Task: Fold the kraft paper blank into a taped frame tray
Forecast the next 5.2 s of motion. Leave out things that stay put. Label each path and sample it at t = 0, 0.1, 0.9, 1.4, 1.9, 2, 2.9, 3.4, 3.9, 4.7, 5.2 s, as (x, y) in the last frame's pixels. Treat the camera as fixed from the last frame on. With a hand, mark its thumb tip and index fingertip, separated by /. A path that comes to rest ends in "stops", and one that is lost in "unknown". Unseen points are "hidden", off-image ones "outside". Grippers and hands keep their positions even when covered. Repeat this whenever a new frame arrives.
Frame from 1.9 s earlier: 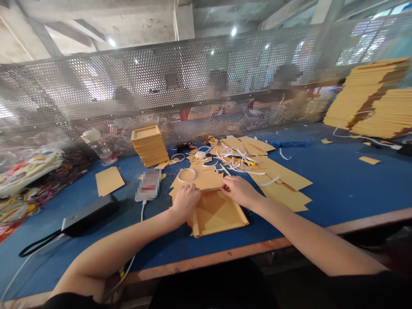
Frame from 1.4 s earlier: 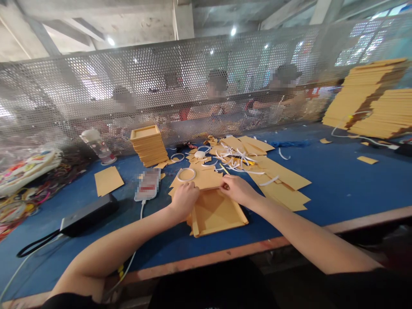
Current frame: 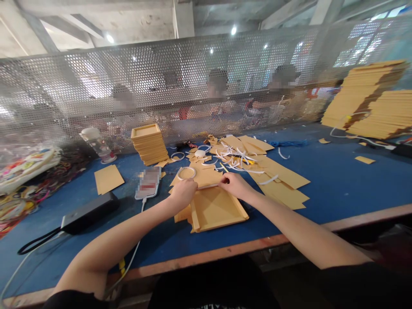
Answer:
kraft paper frame tray: (216, 208) (216, 208) (217, 207) (217, 206) (228, 215) (226, 214) (224, 207) (227, 204) stops
left hand: (193, 188)/(193, 193) (192, 188)/(193, 193) (192, 188)/(194, 193) (193, 188)/(194, 192) (203, 188)/(204, 191) (201, 188)/(203, 190) (203, 185)/(202, 187) stops
right hand: (222, 184)/(221, 187) (221, 184)/(221, 187) (221, 183)/(221, 186) (222, 181)/(222, 182) (212, 189)/(210, 192) (216, 188)/(215, 191) (228, 182)/(227, 185) (210, 181)/(207, 180) (206, 181)/(204, 184) stops

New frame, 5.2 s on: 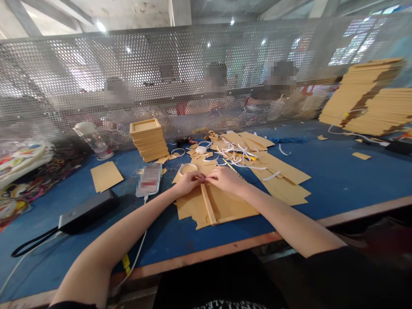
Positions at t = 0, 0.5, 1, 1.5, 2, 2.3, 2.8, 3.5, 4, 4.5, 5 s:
kraft paper frame tray: (230, 201) (230, 201) (229, 201) (229, 201) (229, 201) (230, 202) (229, 202) (229, 200) (227, 193) (223, 195) (211, 200)
white tape backing strip: hidden hidden hidden hidden hidden hidden hidden (211, 177) (259, 144) (282, 163) (282, 163)
right hand: (207, 179)/(206, 183) (208, 178)/(205, 182) (207, 179)/(205, 182) (207, 179)/(207, 183) (209, 178)/(210, 185) (207, 180)/(207, 183) (207, 181)/(209, 184) (217, 173)/(217, 175) (257, 149)/(258, 143) (220, 175)/(218, 176) (219, 180)/(216, 180)

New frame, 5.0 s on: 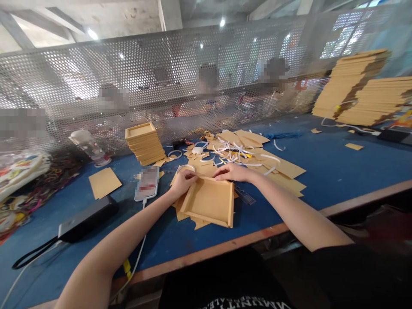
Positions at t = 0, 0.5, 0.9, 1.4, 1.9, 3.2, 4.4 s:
kraft paper frame tray: (210, 200) (209, 199) (211, 201) (209, 204) (208, 205) (209, 205) (202, 201)
left hand: (198, 177)/(198, 179) (196, 178)/(198, 176) (194, 183)/(201, 177) (199, 182)/(205, 182) (202, 184)/(206, 183) (193, 188)/(197, 190) (191, 185)/(192, 186)
right hand: (216, 180)/(213, 179) (217, 182)/(215, 183) (218, 186)/(214, 183) (216, 191)/(212, 187) (215, 189)/(215, 189) (215, 187)/(211, 187) (233, 174)/(236, 174)

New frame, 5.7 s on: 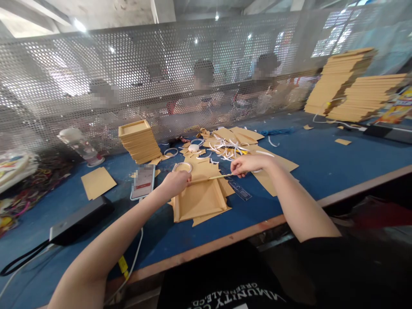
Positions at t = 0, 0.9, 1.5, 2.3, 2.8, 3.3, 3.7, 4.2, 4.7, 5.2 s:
kraft paper frame tray: (199, 198) (199, 199) (203, 197) (208, 194) (208, 190) (209, 192) (209, 192) (209, 193) (210, 193) (210, 197)
thin yellow patterned stick: (222, 176) (221, 175) (230, 164) (200, 213) (207, 198) (201, 209) (198, 210) (196, 208) (195, 208) (207, 202)
left hand: (188, 184)/(188, 184) (188, 183)/(188, 184) (187, 187)/(185, 189) (191, 190)/(185, 197) stops
right hand: (232, 177)/(235, 176) (230, 175)/(232, 173) (238, 165)/(243, 168) (212, 224)/(208, 222) (222, 207)/(214, 200) (216, 216)/(215, 222) (212, 217)/(207, 219) (209, 216)/(207, 219) (209, 214)/(212, 223) (222, 209)/(214, 210)

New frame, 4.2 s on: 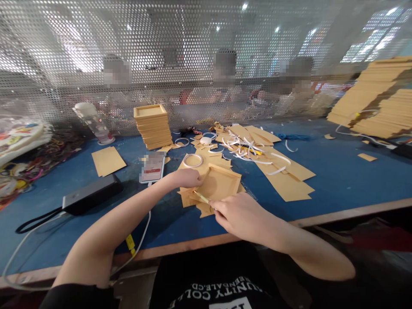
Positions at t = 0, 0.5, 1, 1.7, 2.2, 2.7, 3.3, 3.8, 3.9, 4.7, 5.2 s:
kraft paper frame tray: (218, 186) (219, 187) (218, 190) (206, 190) (210, 191) (211, 191) (210, 190) (209, 189) (209, 188) (200, 193) (200, 192)
thin yellow patterned stick: (205, 199) (204, 199) (218, 195) (233, 168) hidden hidden hidden hidden hidden (239, 167) (239, 167)
left hand: (201, 183)/(194, 189) (202, 183)/(195, 190) (201, 182)/(195, 189) (200, 172)/(204, 173) (198, 173)/(195, 167) (191, 174)/(194, 175) (197, 170)/(199, 172) (193, 173)/(189, 176) (193, 174)/(190, 176) (190, 175)/(190, 174) (190, 174)/(191, 172)
right hand: (219, 209)/(215, 211) (219, 207)/(220, 216) (235, 204)/(225, 204) (226, 166)/(226, 166) (223, 186)/(214, 172) (210, 166)/(207, 168) (212, 170)/(209, 171) (214, 169)/(212, 170) (214, 168)/(211, 170) (203, 169)/(201, 173) (204, 170)/(204, 175)

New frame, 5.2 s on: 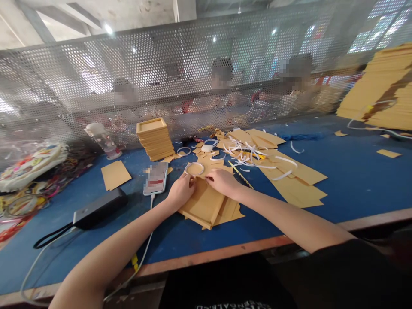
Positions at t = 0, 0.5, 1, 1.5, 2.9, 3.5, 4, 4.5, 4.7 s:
kraft paper frame tray: (204, 202) (203, 202) (203, 202) (203, 203) (204, 203) (209, 206) (216, 206) stops
left hand: (192, 183)/(194, 181) (193, 184)/(196, 176) (193, 183)/(196, 176) (193, 182)/(198, 176) (193, 182)/(197, 178) (200, 188)/(200, 184) (198, 188)/(206, 182) (196, 190)/(210, 181) (197, 190)/(210, 180)
right hand: (206, 179)/(206, 184) (206, 180)/(200, 179) (207, 180)/(202, 180) (206, 181)/(205, 182) (204, 179)/(201, 181) (202, 184)/(198, 185) (219, 174)/(219, 175) (219, 182)/(219, 184) (219, 183)/(218, 182)

